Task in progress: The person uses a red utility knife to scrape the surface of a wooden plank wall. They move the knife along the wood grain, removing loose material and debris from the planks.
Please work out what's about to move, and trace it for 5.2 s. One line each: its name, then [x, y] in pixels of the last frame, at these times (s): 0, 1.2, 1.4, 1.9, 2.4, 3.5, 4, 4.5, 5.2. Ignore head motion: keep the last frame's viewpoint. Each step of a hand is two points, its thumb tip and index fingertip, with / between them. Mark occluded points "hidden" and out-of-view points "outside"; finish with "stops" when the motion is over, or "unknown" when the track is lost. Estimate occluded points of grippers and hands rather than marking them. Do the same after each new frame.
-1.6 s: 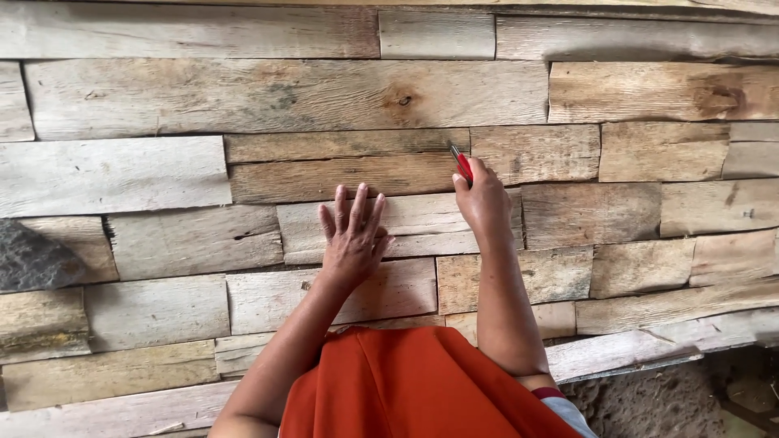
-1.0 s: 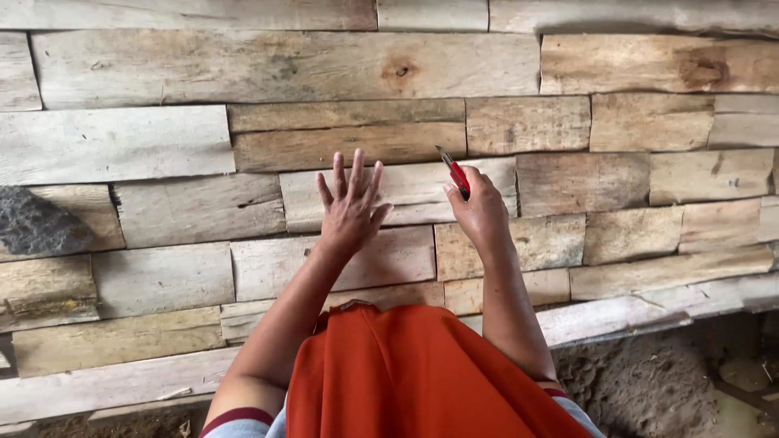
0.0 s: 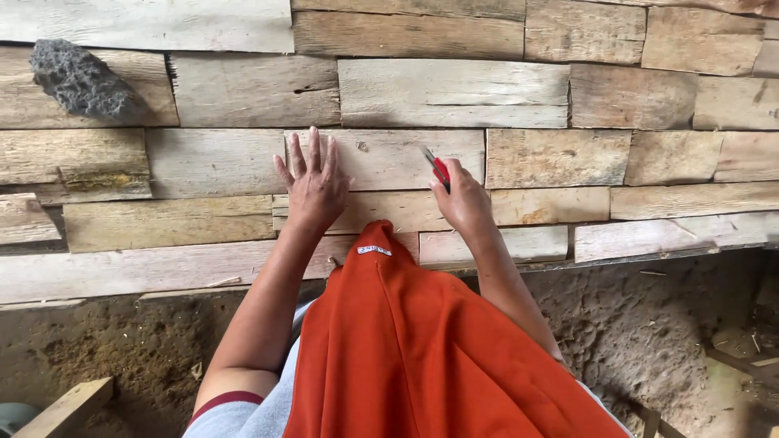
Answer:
red utility knife: [438, 169] [346, 115] [345, 117] [353, 110] [366, 102] [371, 105] [370, 104] [373, 101] [378, 92]
left hand: [350, 182]/[332, 140] [284, 109]/[275, 73] [283, 107]/[272, 70] [284, 106]/[272, 67] [314, 100]/[307, 59] [319, 102]/[309, 58] [332, 107]/[318, 64] [339, 98]/[324, 57] [339, 101]/[327, 55]
right hand: [432, 185]/[440, 169] [345, 130]/[349, 105] [345, 131]/[348, 106] [352, 125]/[356, 99] [366, 119]/[375, 93] [369, 120]/[376, 93] [369, 119]/[376, 93] [369, 114]/[376, 88] [376, 108]/[384, 80]

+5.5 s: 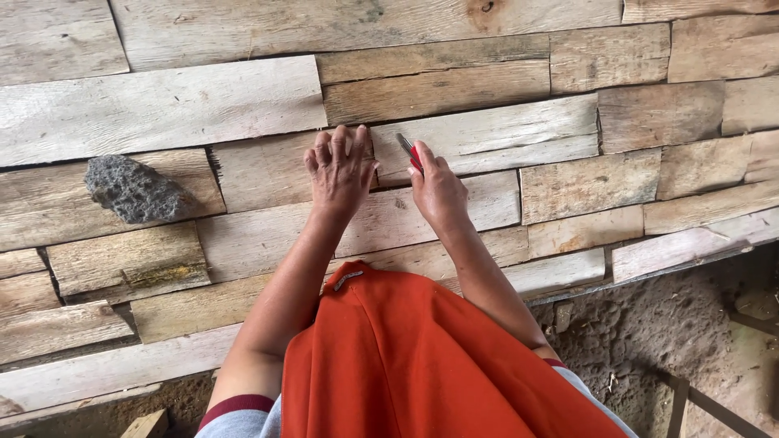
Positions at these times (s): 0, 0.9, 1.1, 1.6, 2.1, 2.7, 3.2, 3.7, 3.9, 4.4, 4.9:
red utility knife: [414, 156] [397, 156] [398, 157] [400, 159] [416, 201] [402, 197] [394, 197] [448, 255] [457, 270] [482, 277] [482, 271]
left hand: [375, 166]/[362, 129] [375, 166]/[361, 131] [376, 166]/[361, 132] [353, 176]/[355, 141] [388, 250]/[386, 213] [389, 252]/[386, 215] [391, 250]/[388, 213] [395, 255]/[394, 220] [401, 274]/[397, 243] [410, 286]/[402, 258] [413, 287]/[405, 260]
right hand: [412, 171]/[417, 142] [399, 174]/[400, 143] [400, 173]/[399, 142] [397, 174]/[398, 142] [411, 223]/[415, 198] [401, 210]/[411, 204] [400, 209]/[407, 204] [449, 271]/[449, 258] [459, 285]/[463, 278] [486, 293]/[491, 287] [483, 287]/[489, 281]

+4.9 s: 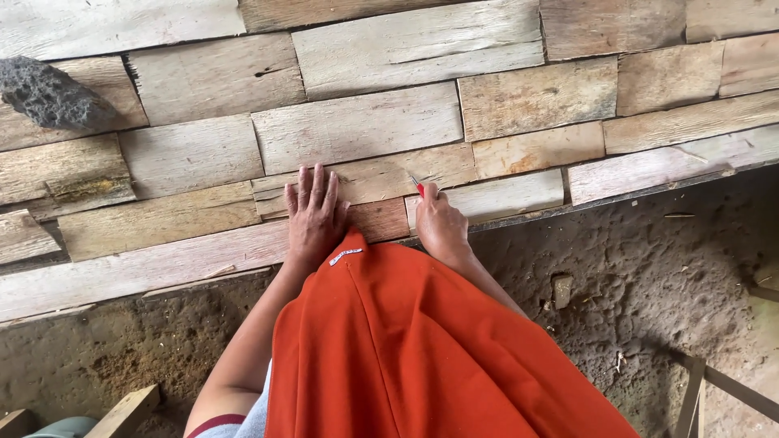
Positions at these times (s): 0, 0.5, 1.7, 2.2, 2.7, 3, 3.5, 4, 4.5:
red utility knife: [420, 189] [422, 190] [423, 191] [421, 188] [422, 190] [423, 189] [428, 187] [372, 179] [308, 212]
left hand: [347, 206]/[335, 175] [346, 206]/[335, 182] [348, 202]/[341, 180] [348, 200]/[341, 179] [346, 195]/[340, 190] [338, 193]/[333, 188] [339, 194]/[336, 190] [300, 205]/[304, 195] [262, 205]/[260, 196]
right hand: [422, 205]/[429, 200] [423, 204]/[430, 200] [423, 204]/[428, 201] [422, 203]/[429, 200] [425, 203]/[430, 201] [424, 202]/[429, 199] [422, 205]/[430, 195] [363, 192]/[373, 177] [314, 219]/[316, 207]

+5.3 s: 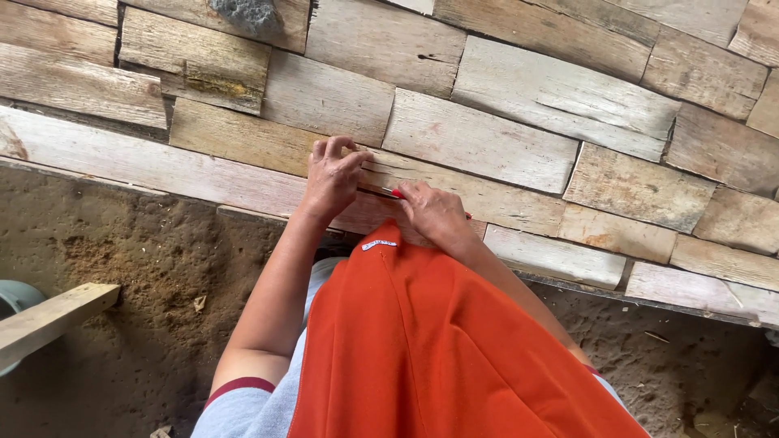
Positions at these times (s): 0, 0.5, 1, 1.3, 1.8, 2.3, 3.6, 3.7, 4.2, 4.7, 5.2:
red utility knife: [398, 193] [400, 195] [423, 194] [452, 198] [498, 212] [498, 212] [527, 171] [527, 170] [523, 165] [393, 168] [370, 168]
left hand: [359, 173]/[369, 160] [356, 172]/[366, 158] [362, 174]/[374, 159] [402, 189]/[414, 175] [435, 201]/[438, 178] [431, 202]/[437, 178] [457, 156]/[457, 111] [457, 156]/[456, 110] [452, 153]/[451, 109] [324, 171]/[323, 133] [316, 178]/[312, 134]
right hand: [403, 203]/[403, 192] [404, 204]/[405, 194] [425, 205]/[429, 195] [448, 211]/[459, 203] [496, 228]/[503, 221] [500, 227]/[502, 220] [526, 185]/[529, 183] [526, 185]/[529, 183] [521, 175]/[525, 176] [390, 179]/[397, 173] [366, 179]/[374, 175]

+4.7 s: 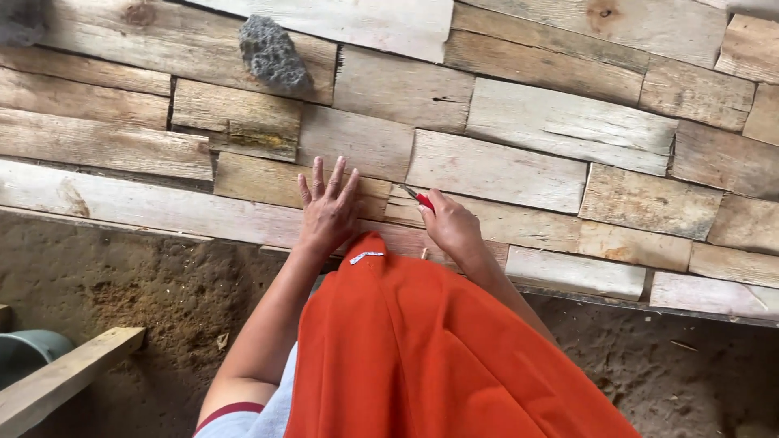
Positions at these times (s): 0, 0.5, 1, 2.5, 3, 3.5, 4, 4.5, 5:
red utility knife: [424, 201] [402, 202] [401, 202] [409, 160] [424, 138] [460, 53] [472, 49] [474, 52] [448, 67]
left hand: [359, 207]/[357, 173] [353, 215]/[348, 175] [351, 213]/[347, 173] [365, 167]/[361, 133] [368, 145]/[362, 114] [391, 63]/[386, 18] [401, 51]/[394, 4] [403, 47]/[396, 8] [392, 66]/[385, 25]
right hand: [422, 211]/[428, 205] [400, 213]/[406, 207] [399, 211]/[404, 205] [412, 174]/[415, 167] [423, 149]/[429, 146] [456, 63]/[462, 59] [468, 57]/[475, 54] [469, 58]/[477, 55] [444, 73]/[450, 67]

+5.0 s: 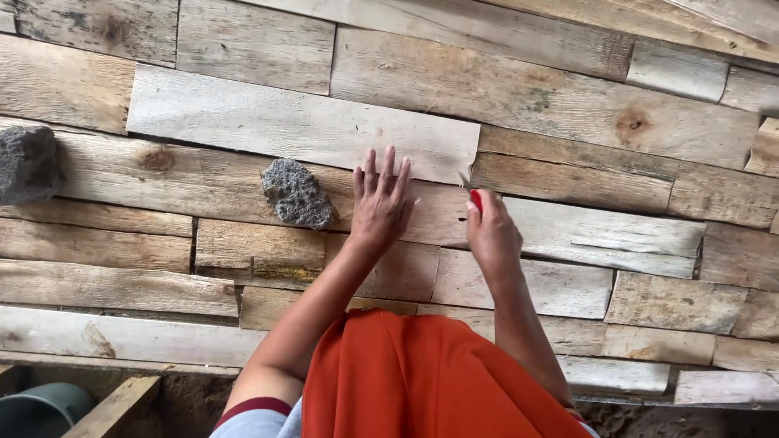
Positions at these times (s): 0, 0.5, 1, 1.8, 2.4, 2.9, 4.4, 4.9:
red utility knife: [475, 197] [407, 221] [385, 216] [367, 200] [388, 229] [354, 285] [324, 289] [324, 286]
left hand: [417, 200]/[410, 162] [388, 257]/[376, 235] [382, 264]/[370, 239] [381, 264]/[365, 233] [373, 280]/[363, 249] [249, 289]/[229, 265] [188, 262]/[180, 257] [196, 252]/[187, 250]
right hand: [471, 206]/[477, 195] [408, 228]/[408, 215] [387, 228]/[389, 214] [372, 208]/[374, 200] [384, 238]/[388, 226] [348, 296]/[357, 282] [318, 302]/[331, 299] [318, 300]/[330, 296]

